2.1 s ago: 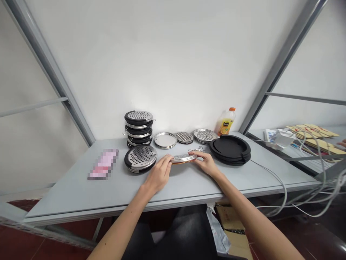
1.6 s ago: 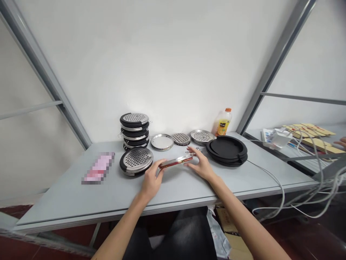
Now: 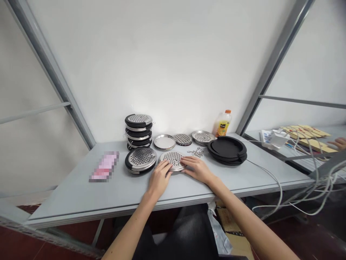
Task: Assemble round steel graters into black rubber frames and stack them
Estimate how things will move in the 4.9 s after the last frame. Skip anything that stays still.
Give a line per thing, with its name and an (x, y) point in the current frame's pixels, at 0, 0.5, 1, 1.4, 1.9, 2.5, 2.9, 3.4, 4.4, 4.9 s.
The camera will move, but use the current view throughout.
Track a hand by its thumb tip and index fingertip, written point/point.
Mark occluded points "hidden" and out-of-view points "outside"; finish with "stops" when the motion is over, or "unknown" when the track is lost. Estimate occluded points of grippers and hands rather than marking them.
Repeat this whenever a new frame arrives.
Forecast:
left hand: (171, 172)/(174, 165) (168, 172)/(173, 167) (171, 173)/(173, 168) (171, 172)/(173, 167) (170, 171)/(173, 168) (171, 171)/(171, 166) (171, 172)/(171, 165) (175, 160)/(173, 154) (174, 177)/(175, 167) (172, 176)/(175, 167)
right hand: (183, 170)/(179, 162) (185, 172)/(178, 164) (184, 171)/(180, 163) (183, 170)/(180, 158) (177, 160)/(175, 151) (177, 161)/(176, 154) (179, 158)/(176, 155) (182, 156)/(178, 155) stops

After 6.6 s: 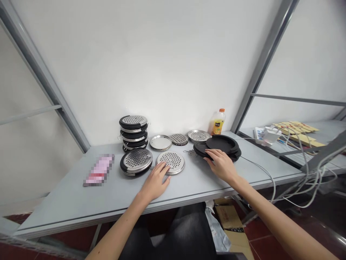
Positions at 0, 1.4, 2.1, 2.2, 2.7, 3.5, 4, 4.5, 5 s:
round perforated steel grater: (170, 162) (170, 162) (172, 161) (173, 161) (180, 146) (188, 146) (182, 161) (178, 161) (173, 163)
round black rubber frame: (210, 149) (155, 155) (154, 151) (153, 151) (154, 152) (171, 163) (169, 163) stops
left hand: (169, 177)/(171, 167) (142, 158)/(145, 149) (146, 160)/(149, 154) (144, 160)/(146, 154) (143, 162)/(146, 155) (165, 175)/(166, 166) (168, 176)/(170, 162) (168, 177)/(170, 165) (168, 179)/(169, 162)
right hand: (206, 157)/(204, 152) (170, 158)/(165, 156) (175, 173)/(174, 153) (176, 175)/(174, 158) (189, 146)/(185, 144) (201, 145)/(196, 146) (186, 174)/(180, 167) (184, 163)/(181, 157) (176, 163)/(175, 154)

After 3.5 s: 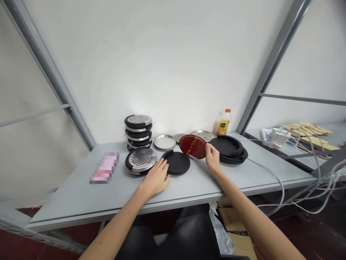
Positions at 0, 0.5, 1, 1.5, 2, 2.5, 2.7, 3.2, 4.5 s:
round perforated steel grater: (193, 147) (187, 161) (183, 161) (177, 163) (179, 162) (178, 162) (177, 163) (181, 164) (181, 164)
left hand: (169, 174)/(170, 165) (173, 175)/(174, 161) (173, 177)/(174, 164) (172, 179)/(174, 162) (177, 174)/(170, 155) (176, 175)/(171, 158) (175, 175)/(170, 158) (176, 176)/(173, 160) (178, 180)/(173, 160)
right hand: (207, 145)/(201, 146) (190, 174)/(184, 167) (189, 163)/(186, 157) (180, 163)/(180, 154) (187, 158)/(186, 153) (186, 163)/(186, 155) (187, 162)/(186, 155) (188, 164)/(185, 155) (190, 160)/(189, 155)

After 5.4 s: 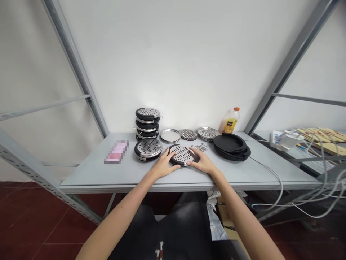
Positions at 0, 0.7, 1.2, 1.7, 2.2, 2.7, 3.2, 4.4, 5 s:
left hand: (180, 168)/(175, 152) (179, 166)/(181, 156) (179, 167)/(182, 156) (169, 154)/(170, 144) (179, 167)/(176, 150) (179, 166)/(174, 152) (178, 165)/(177, 154) (177, 165)/(176, 155) (180, 169)/(181, 157)
right hand: (187, 163)/(188, 148) (199, 149)/(198, 144) (194, 150)/(192, 143) (189, 153)/(189, 148) (192, 148)/(189, 147) (191, 149)/(193, 146) (192, 147)/(192, 148) (192, 144)/(192, 141) (197, 149)/(197, 148)

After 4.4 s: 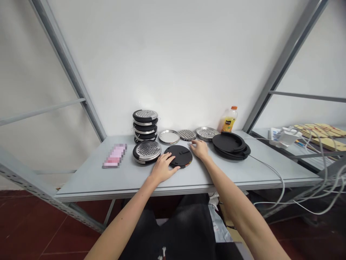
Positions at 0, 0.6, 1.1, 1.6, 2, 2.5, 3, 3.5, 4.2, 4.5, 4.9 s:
round black rubber frame: (178, 156) (182, 159) (183, 157) stops
small metal clip: hidden hidden (195, 142) (187, 142) (184, 146) (182, 147) (186, 140) (189, 139) (192, 138) (190, 139) (187, 145)
left hand: (178, 167)/(176, 156) (181, 171)/(181, 158) (188, 159)/(184, 156) (183, 148)/(184, 145) (182, 149)/(185, 149) (180, 150)/(182, 151) (182, 151)/(182, 148) (183, 153)/(184, 152) (182, 152)/(184, 152) (181, 152)/(183, 152) (182, 156)/(182, 149)
right hand: (192, 144)/(191, 142) (197, 149)/(197, 149) (197, 139)/(198, 140) (188, 140)/(187, 138) (184, 144)/(182, 142) (184, 145)/(181, 143) (188, 139)/(186, 138) (191, 137)/(189, 137) (193, 138)/(190, 138) (191, 141)/(189, 137) (188, 145)/(186, 144)

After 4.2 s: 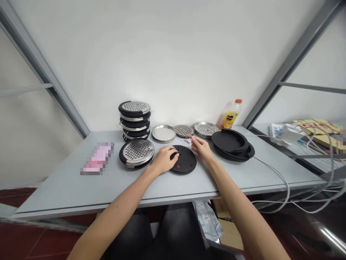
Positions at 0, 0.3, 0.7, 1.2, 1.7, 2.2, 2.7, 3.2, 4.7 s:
small metal clip: (190, 137) (187, 137) (184, 145) (188, 138) (177, 146) hidden hidden hidden hidden
left hand: (177, 154)/(180, 153) (177, 154)/(179, 153) (178, 158)/(178, 150) (176, 155)/(177, 146) (175, 150)/(173, 146) (178, 152)/(177, 148) (179, 152)/(177, 147) (178, 152)/(177, 149) (182, 152)/(181, 152)
right hand: (191, 138)/(187, 137) (189, 140)/(186, 135) (185, 145)/(182, 144) (190, 137)/(187, 136) (180, 146)/(177, 146) (182, 147)/(176, 146) (182, 148)/(174, 148) (181, 148)/(174, 150) (183, 147)/(178, 147)

